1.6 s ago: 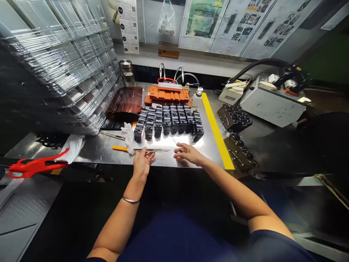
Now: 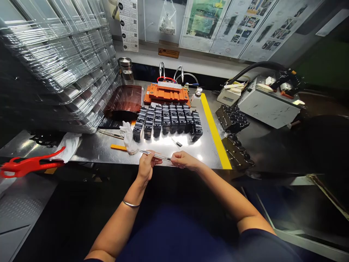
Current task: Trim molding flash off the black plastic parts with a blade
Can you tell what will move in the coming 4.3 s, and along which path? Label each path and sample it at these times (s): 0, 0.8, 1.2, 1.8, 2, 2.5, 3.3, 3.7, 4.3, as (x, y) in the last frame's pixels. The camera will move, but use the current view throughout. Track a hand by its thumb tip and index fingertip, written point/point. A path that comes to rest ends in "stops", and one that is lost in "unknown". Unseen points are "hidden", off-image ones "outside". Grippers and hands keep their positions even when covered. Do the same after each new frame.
silver utility knife: (154, 154) (153, 151) (153, 151) (154, 154) (159, 148) (158, 146) (160, 148) stops
small black knife end cap: (179, 144) (180, 144) (169, 153) hidden hidden hidden hidden hidden hidden
orange blade case: (119, 148) (119, 148) (119, 148) (119, 148) (119, 148) (136, 156) (160, 163) (156, 159) (155, 159)
short snap-off blade: (174, 141) (174, 141) (174, 141) (174, 141) (174, 141) (174, 141) (174, 141) (174, 146) (179, 155)
left hand: (156, 151)/(154, 152) (158, 149)/(153, 150) (159, 149)/(152, 150) (162, 154)/(159, 156) (143, 154)/(142, 154) (135, 160)/(135, 158) (165, 165)/(164, 165) (160, 163)/(160, 158) (159, 158)/(157, 156)
right hand: (170, 160)/(173, 165) (181, 145)/(178, 143) (170, 152)/(171, 158) (166, 154)/(166, 159) (169, 152)/(167, 156) (160, 157)/(158, 155) (185, 144)/(178, 149) (175, 157)/(174, 152) (184, 161)/(184, 168)

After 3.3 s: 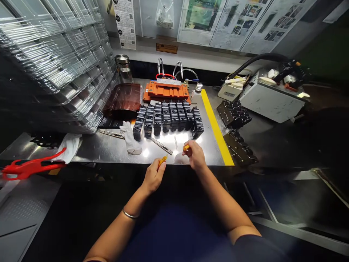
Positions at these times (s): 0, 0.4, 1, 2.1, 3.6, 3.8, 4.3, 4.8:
orange blade case: (161, 162) (157, 158) (156, 157) (159, 158) (165, 166) (164, 165) (165, 165) (166, 169)
small orange case cap: (186, 147) hidden hidden (182, 153) (175, 159) (177, 157) (175, 160) hidden
short snap-off blade: (176, 142) (176, 143) (181, 152) (177, 152) hidden hidden hidden hidden
left hand: (166, 163)/(166, 164) (162, 161)/(161, 156) (160, 156)/(158, 154) (163, 159)/(160, 157) (168, 168)/(172, 165) (167, 167)/(171, 164) (167, 168)/(171, 163) (171, 173)/(174, 166)
right hand: (186, 141)/(180, 147) (176, 155)/(175, 150) (185, 158)/(186, 165) (181, 148)/(181, 143) (179, 158)/(176, 152) (180, 153)/(181, 150) (174, 152)/(174, 148) (169, 157)/(164, 155)

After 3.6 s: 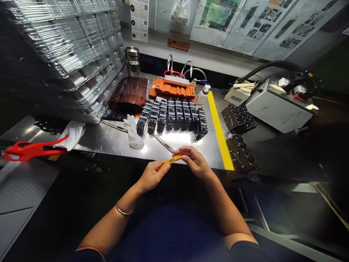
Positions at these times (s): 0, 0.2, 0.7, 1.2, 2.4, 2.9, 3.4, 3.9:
orange blade case: (167, 163) (166, 162) (168, 162) (168, 166) (113, 106) stops
white glove: (134, 132) (134, 132) (134, 132) (134, 132) (134, 132) (134, 136) (134, 144) (131, 145)
left hand: (169, 165)/(173, 163) (168, 165)/(172, 162) (168, 166)/(172, 161) (171, 171)/(175, 165) (115, 108)/(114, 105) (133, 149)/(134, 145) (134, 143)/(136, 148) (136, 158)/(141, 153)
right hand: (182, 157)/(179, 150) (183, 152)/(184, 149) (176, 150)/(176, 147) (171, 154)/(166, 152) (182, 147)/(178, 148) (143, 148)/(140, 141) (144, 154)/(142, 156) (140, 155)/(136, 154)

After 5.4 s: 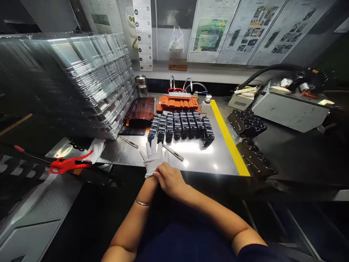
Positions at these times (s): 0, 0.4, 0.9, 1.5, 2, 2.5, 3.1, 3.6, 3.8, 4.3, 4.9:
silver utility knife: (173, 152) (163, 146) (213, 152) (277, 169) (213, 189) (200, 177) (197, 169) (195, 171) (193, 169) (197, 173) (197, 184)
black ribbed plastic part: (256, 159) (256, 159) (256, 159) (259, 157) (197, 183) (181, 192) stops
left hand: (168, 151)/(163, 142) (144, 151)/(141, 145) unknown
right hand: (154, 174)/(156, 174) (162, 160)/(162, 160) (214, 155)/(210, 159) (268, 170)/(276, 166) (217, 193)/(207, 189) (204, 183)/(196, 179) (199, 172)/(196, 171) (193, 169)/(199, 174) (194, 169)/(199, 174) (196, 172)/(201, 177) (196, 184)/(201, 187)

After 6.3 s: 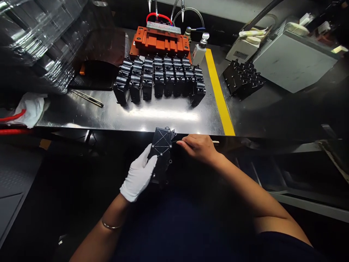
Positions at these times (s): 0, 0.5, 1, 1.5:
silver utility knife: (180, 142) (178, 146) (178, 146) (187, 143)

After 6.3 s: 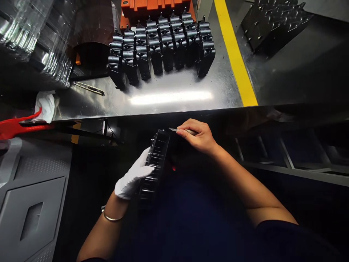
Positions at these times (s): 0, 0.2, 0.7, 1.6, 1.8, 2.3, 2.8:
silver utility knife: (182, 131) (184, 141) (184, 146) (182, 137) (184, 150) (187, 159) (186, 150)
black ribbed plastic part: (151, 163) (149, 170) (147, 186) (157, 152) (160, 157) (163, 160) (160, 162)
right hand: (177, 133)/(177, 134) (182, 145)/(181, 144) (182, 152)/(181, 150) (182, 142)/(180, 147) (175, 159)/(184, 154) (177, 168)/(191, 160) (189, 152)/(189, 158)

